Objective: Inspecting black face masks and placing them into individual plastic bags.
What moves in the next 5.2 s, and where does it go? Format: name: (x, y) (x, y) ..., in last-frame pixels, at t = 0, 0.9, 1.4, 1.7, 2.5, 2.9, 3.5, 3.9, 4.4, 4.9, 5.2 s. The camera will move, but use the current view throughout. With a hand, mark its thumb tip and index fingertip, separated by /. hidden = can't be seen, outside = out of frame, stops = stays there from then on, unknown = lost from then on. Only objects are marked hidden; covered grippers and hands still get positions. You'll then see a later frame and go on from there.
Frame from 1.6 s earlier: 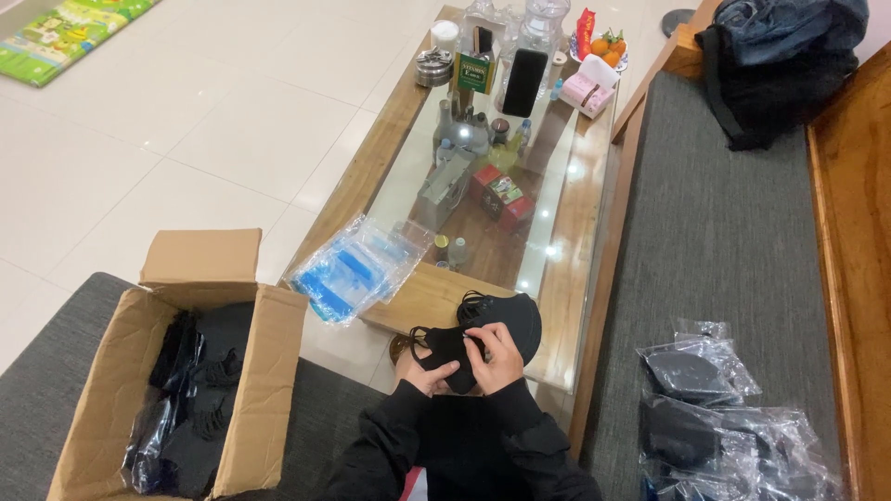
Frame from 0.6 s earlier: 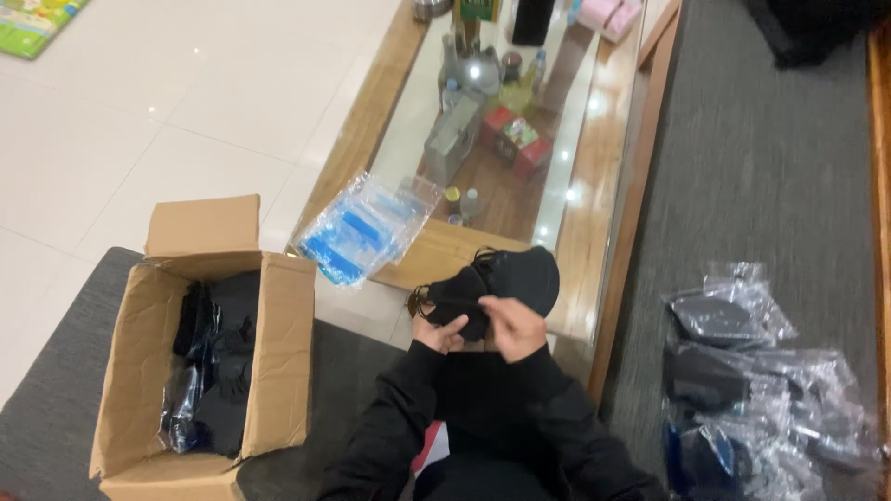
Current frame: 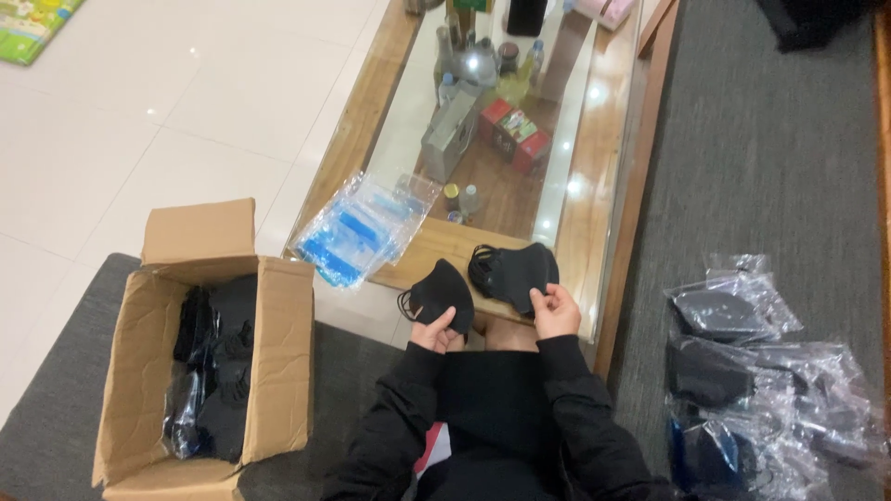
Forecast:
black face mask: (440, 295) (450, 296) (457, 298) (464, 312) (460, 301) (464, 294) (510, 267) (519, 274) stops
left hand: (453, 308)/(447, 301) (463, 307)/(454, 297) (468, 306)/(463, 301) (480, 323)/(465, 326) (470, 312)/(462, 314) (471, 315)/(464, 311) (460, 301)/(455, 299) (460, 302)/(442, 307) (468, 303)/(448, 304) (466, 310)/(460, 303) (467, 313)/(462, 296)
right hand: (536, 290)/(544, 288) (533, 290)/(543, 272) (518, 290)/(522, 276) (483, 295)/(484, 273) (476, 311)/(476, 300) (486, 311)/(477, 304) (528, 284)/(536, 276) (530, 291)/(542, 281) (531, 289)/(545, 272) stops

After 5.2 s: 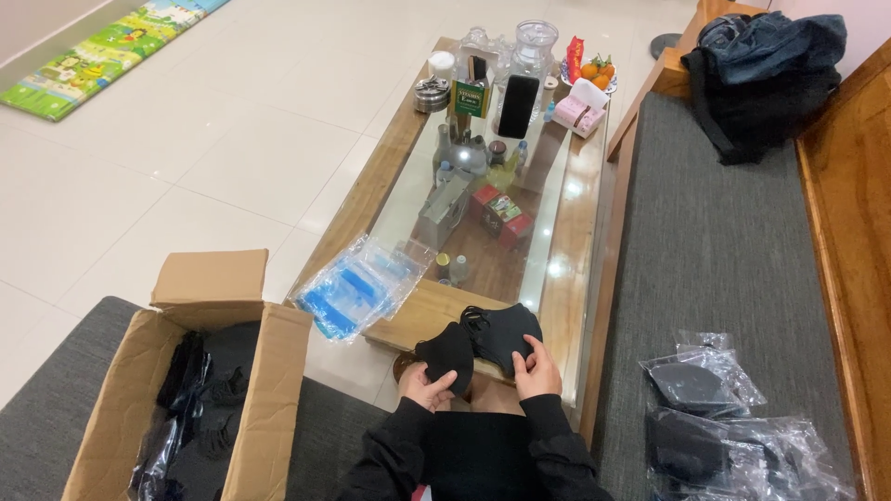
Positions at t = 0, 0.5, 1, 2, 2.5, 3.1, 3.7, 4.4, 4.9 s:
black face mask: (445, 356) (452, 353) (479, 328) (506, 334) hidden hidden hidden hidden hidden
left hand: (454, 372)/(449, 357) (460, 370)/(456, 363) (458, 369)/(455, 358) (459, 370)/(458, 362) (488, 336)/(493, 295) (493, 338)/(494, 303) (497, 336)/(501, 315) (495, 340)/(510, 314) (498, 340)/(509, 308)
right hand: (517, 354)/(523, 337) (473, 368)/(476, 361) (498, 344)/(503, 342) (509, 350)/(550, 331) (502, 352)/(532, 337) (502, 349)/(528, 325) (507, 339)/(514, 322) (518, 343)/(521, 315) (516, 343)/(519, 314)

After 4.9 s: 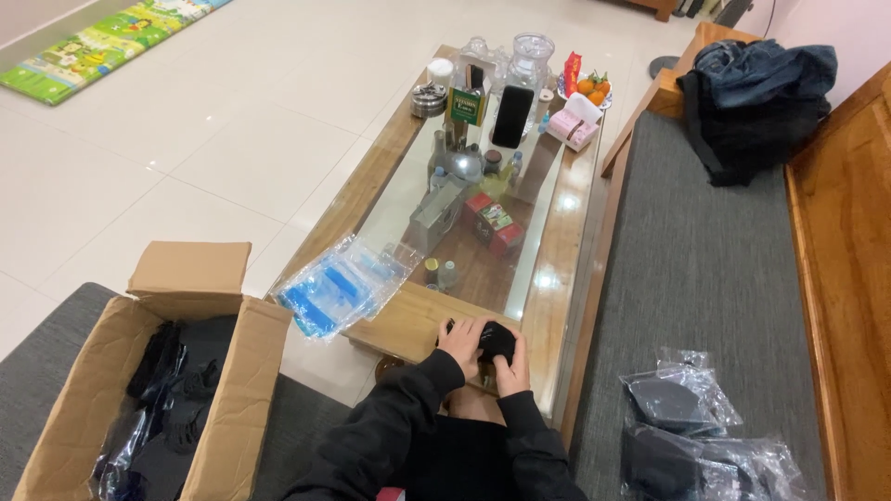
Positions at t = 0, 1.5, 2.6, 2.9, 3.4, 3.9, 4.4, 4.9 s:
stack of black face masks: (490, 340) (494, 345) (491, 345) (476, 359) (470, 359) (488, 358) (504, 358) (496, 357)
left hand: (480, 350)/(493, 317) (478, 351)/(498, 319) (485, 339)/(460, 301) (476, 339)/(466, 318) (434, 326)/(460, 318) (442, 331)/(429, 315) (359, 318)/(346, 295) (320, 297)/(323, 277)
right hand: (499, 354)/(503, 324) (498, 356)/(511, 329) (495, 350)/(505, 335) (485, 358)/(485, 345) (475, 357)/(480, 334) (475, 382)/(491, 345) (512, 352)/(522, 349) (500, 354)/(510, 348)

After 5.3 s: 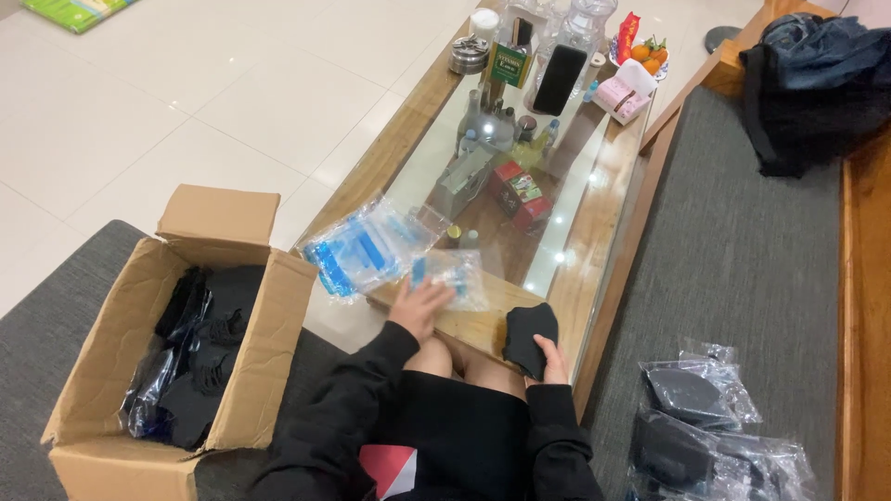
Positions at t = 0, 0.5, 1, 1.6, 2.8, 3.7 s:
stack of black face masks: (529, 338) (540, 336) (512, 332) (508, 345) (506, 338) (492, 344)
clear plastic bag with blue print: (447, 280) (463, 295) (465, 290) (453, 295) (479, 294) (467, 317)
left hand: (432, 308)/(459, 288) (491, 318)/(476, 306) (482, 315)/(476, 313) (488, 325)/(477, 324) (491, 343)/(503, 329) (480, 331)/(478, 310)
right hand: (534, 332)/(545, 330) (541, 329)/(554, 329) (502, 324)/(530, 317) (495, 337)/(509, 327) (493, 333)/(505, 317) (510, 321)/(499, 318)

